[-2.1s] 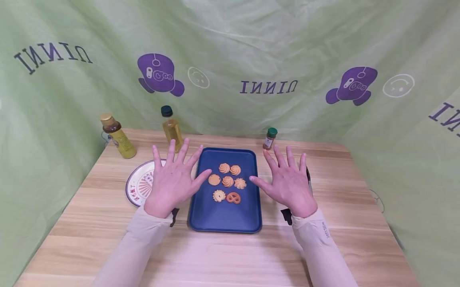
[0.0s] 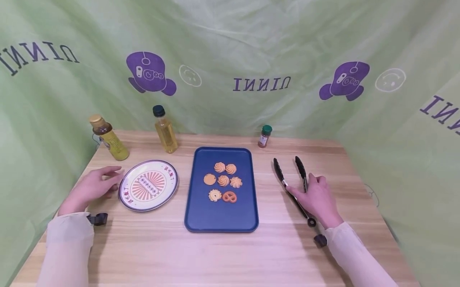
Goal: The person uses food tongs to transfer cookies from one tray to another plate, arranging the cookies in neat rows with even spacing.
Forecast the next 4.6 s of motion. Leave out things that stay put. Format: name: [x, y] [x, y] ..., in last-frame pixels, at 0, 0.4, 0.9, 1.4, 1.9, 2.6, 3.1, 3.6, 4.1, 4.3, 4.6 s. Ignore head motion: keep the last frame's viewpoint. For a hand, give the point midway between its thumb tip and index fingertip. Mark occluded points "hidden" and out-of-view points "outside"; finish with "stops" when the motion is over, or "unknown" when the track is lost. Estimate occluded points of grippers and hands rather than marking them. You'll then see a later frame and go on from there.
black and steel food tongs: [295, 186] [297, 187] [296, 187] [295, 187] [294, 186] [282, 181] [256, 175] [240, 174] [233, 173] stops
left hand: [118, 172] [120, 182] [121, 186] [124, 185] stops
right hand: [300, 181] [302, 190] [299, 192] [301, 193] [303, 193] [295, 186] [274, 179] [258, 176] [251, 174] stops

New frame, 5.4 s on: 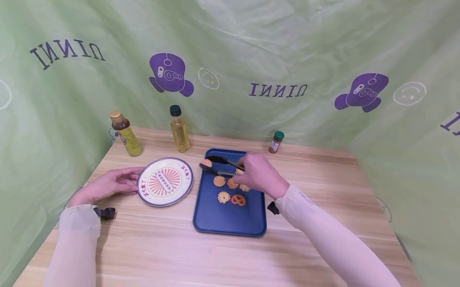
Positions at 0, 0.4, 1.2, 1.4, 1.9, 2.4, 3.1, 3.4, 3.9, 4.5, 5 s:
black and steel food tongs: [226, 169] [192, 170] [179, 173] [178, 173] [180, 174] [182, 173] [210, 173] [234, 175] [261, 181] stops
swirl cookie: [206, 163] [174, 165] [162, 168] stops
right hand: [238, 178] [203, 178] [189, 184] [188, 184] [190, 184] [194, 184] [221, 181] [244, 182] [272, 190] stops

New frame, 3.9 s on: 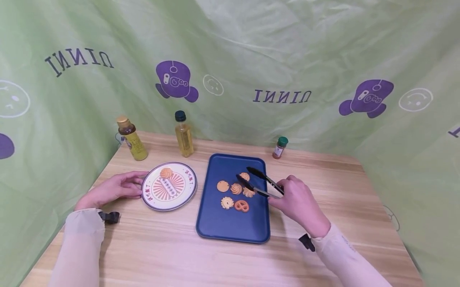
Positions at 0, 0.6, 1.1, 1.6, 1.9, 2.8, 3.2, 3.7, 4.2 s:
black and steel food tongs: [264, 186] [265, 187] [265, 187] [265, 186] [264, 183] [219, 180] [200, 179] [196, 179] [196, 180]
swirl cookie: [245, 177] [245, 177] [245, 177] [245, 176] [243, 172] [198, 171] [182, 172] stops
right hand: [275, 196] [276, 198] [275, 198] [276, 196] [274, 193] [230, 189] [211, 189] [206, 191] [205, 191]

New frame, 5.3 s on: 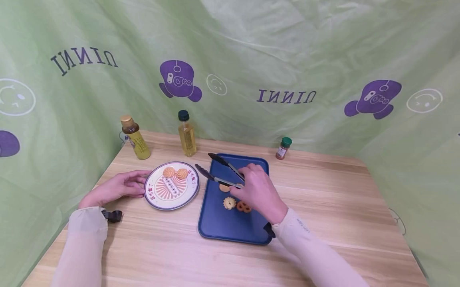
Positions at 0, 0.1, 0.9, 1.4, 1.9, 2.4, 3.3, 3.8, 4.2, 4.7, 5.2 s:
black and steel food tongs: [224, 175] [229, 178] [245, 195] [244, 195] [245, 194] [246, 194] [237, 188] [199, 184] [172, 188] stops
flat round cookie: [224, 187] [224, 187] [224, 187] [224, 187] [226, 186] [227, 185] [217, 179] [181, 178] [154, 182] stops
right hand: [235, 183] [240, 185] [258, 202] [257, 203] [257, 202] [258, 201] [248, 197] [212, 194] [184, 201] stops

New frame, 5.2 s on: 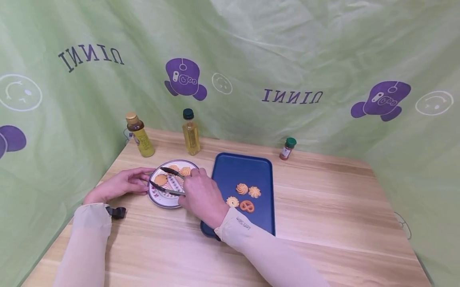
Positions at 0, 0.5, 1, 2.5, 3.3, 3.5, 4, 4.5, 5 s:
black and steel food tongs: [175, 183] [196, 177] [226, 186] [261, 203] [261, 203] [261, 202] [258, 199] [238, 194] [202, 191]
swirl cookie: [242, 189] [242, 189] [242, 189] [242, 189] [242, 188] [242, 188] [239, 185] [218, 181] [182, 180]
right hand: [186, 196] [207, 187] [236, 197] [274, 214] [274, 213] [273, 213] [270, 209] [248, 204] [214, 200]

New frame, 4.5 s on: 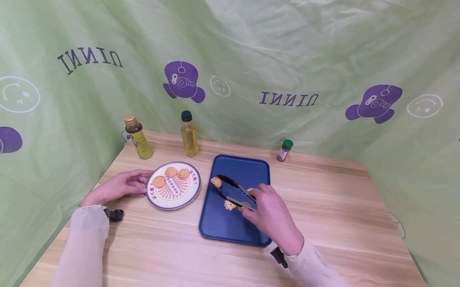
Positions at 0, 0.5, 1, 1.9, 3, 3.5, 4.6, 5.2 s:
black and steel food tongs: [236, 195] [201, 192] [189, 191] [195, 198] [243, 199] [265, 202] [277, 210] [275, 208]
swirl cookie: [216, 183] [180, 181] [172, 182] stops
right hand: [246, 204] [212, 201] [199, 200] [206, 207] [255, 211] [276, 212] [289, 221] [288, 219]

